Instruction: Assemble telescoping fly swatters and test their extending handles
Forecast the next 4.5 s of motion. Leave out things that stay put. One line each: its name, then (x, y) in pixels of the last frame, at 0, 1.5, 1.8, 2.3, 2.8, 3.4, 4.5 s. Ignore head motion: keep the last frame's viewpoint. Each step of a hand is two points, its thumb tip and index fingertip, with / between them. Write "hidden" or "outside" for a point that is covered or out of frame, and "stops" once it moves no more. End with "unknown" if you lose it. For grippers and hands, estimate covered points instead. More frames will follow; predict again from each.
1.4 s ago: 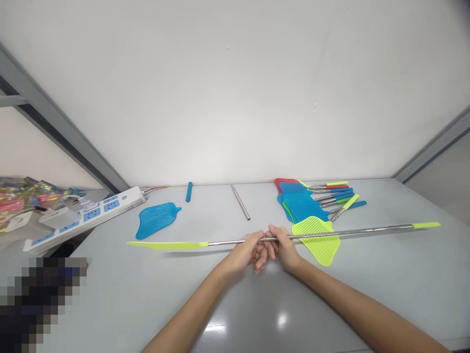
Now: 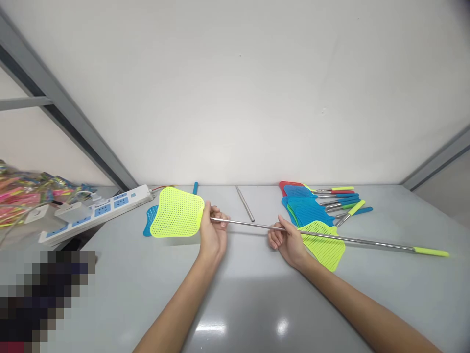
neon yellow telescoping fly swatter: (283, 229) (294, 234) (294, 234) (297, 234) (298, 234) (301, 237) (302, 238)
left hand: (210, 204)/(215, 212) (204, 225)/(221, 226) (205, 228)/(223, 228) (212, 227)/(230, 230) (214, 228)/(231, 232) (216, 228)/(235, 235) (225, 226)/(245, 236)
right hand: (280, 215)/(285, 241) (277, 223)/(281, 248) (278, 223)/(282, 249) (279, 223)/(282, 249) (278, 223)/(282, 250) (278, 225)/(282, 252) (280, 225)/(281, 254)

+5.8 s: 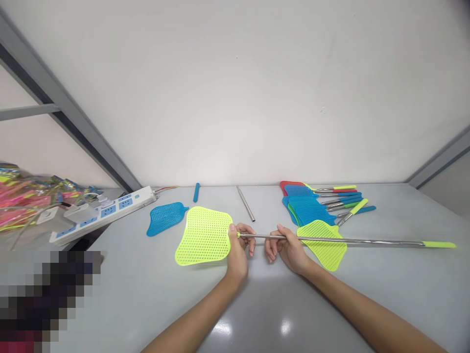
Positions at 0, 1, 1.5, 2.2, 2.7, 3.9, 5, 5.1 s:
neon yellow telescoping fly swatter: (303, 238) (308, 241) (311, 241) (313, 237) (312, 236) (310, 234) stops
left hand: (233, 224)/(253, 235) (240, 228)/(262, 238) (246, 230)/(267, 240) (245, 224)/(254, 227) (244, 223)/(243, 215) (247, 222)/(249, 212) stops
right hand: (278, 225)/(277, 253) (276, 227)/(273, 257) (275, 229)/(273, 260) (288, 218)/(281, 237) (290, 219)/(285, 236) (287, 218)/(283, 234) stops

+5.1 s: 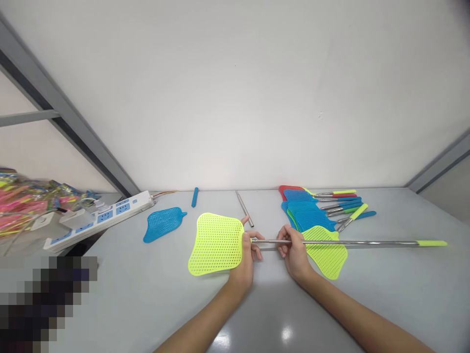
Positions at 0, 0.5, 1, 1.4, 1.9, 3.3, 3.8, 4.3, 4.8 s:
neon yellow telescoping fly swatter: (308, 242) (307, 242) (306, 242) (302, 245) (303, 246) (309, 253) (309, 248) stops
left hand: (246, 232)/(246, 217) (248, 232)/(252, 222) (247, 231)/(252, 229) (241, 236)/(257, 238) (245, 238)/(263, 249) (254, 243)/(269, 260) (254, 236)/(263, 257) (254, 234)/(261, 253) (245, 233)/(255, 247)
right hand: (285, 226)/(281, 243) (286, 226)/(280, 243) (283, 228)/(279, 245) (277, 234)/(273, 258) (277, 234)/(281, 263) (273, 237)/(274, 273) (272, 233)/(273, 265) (270, 232)/(276, 259) (281, 229)/(287, 252)

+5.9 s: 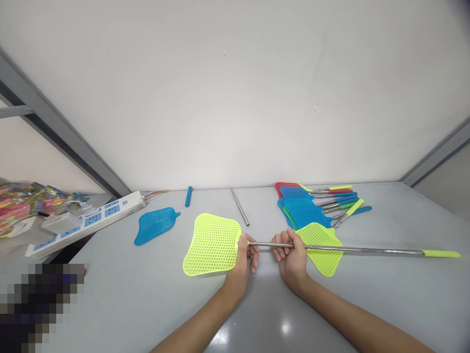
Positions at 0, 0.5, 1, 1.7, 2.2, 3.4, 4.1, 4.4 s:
neon yellow telescoping fly swatter: (307, 247) (304, 245) (309, 244) (299, 235) (299, 236) (298, 235) (297, 235) (293, 236)
left hand: (246, 236)/(257, 250) (237, 231)/(252, 248) (231, 231)/(243, 240) (241, 231)/(243, 223) (242, 233)/(231, 213) (242, 235)/(237, 214) (241, 235)/(240, 216) unknown
right hand: (288, 228)/(290, 251) (279, 227)/(281, 250) (285, 226)/(289, 247) (294, 218)/(296, 237) (293, 219)/(295, 237) (294, 218)/(292, 236) (293, 218)/(293, 235) (288, 220)/(288, 238)

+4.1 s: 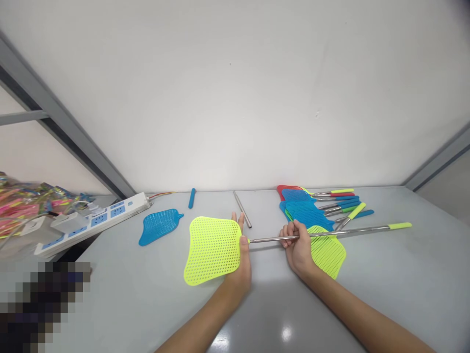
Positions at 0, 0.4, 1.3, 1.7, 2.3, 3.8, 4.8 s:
neon yellow telescoping fly swatter: (300, 237) (295, 238) (281, 243) (278, 241) (275, 240) (290, 235) (294, 236)
right hand: (296, 220)/(295, 237) (291, 222)/(290, 240) (282, 225)/(281, 246) (287, 222)/(286, 242) (294, 220)/(292, 239) (288, 222)/(289, 239) (291, 222)/(295, 242)

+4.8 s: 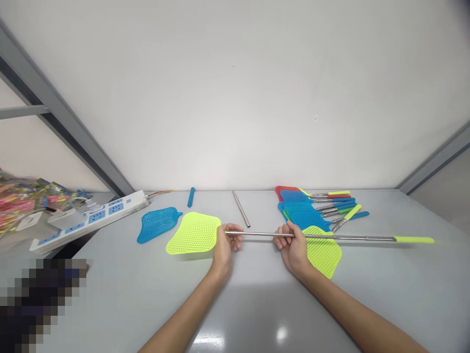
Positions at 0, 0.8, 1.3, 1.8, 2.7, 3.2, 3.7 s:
neon yellow telescoping fly swatter: (292, 235) (290, 237) (289, 241) (291, 244) (293, 245) (288, 232) (280, 229)
left hand: (228, 225)/(242, 230) (231, 228)/(249, 232) (240, 235)/(261, 238) (243, 237)/(265, 238) (250, 237)/(272, 239) (251, 233)/(269, 233) (247, 232)/(263, 231)
right hand: (289, 222)/(292, 241) (282, 225)/(289, 248) (277, 229)/(285, 253) (273, 232)/(281, 258) (276, 230)/(279, 263) (274, 226)/(278, 247) (274, 224)/(277, 249)

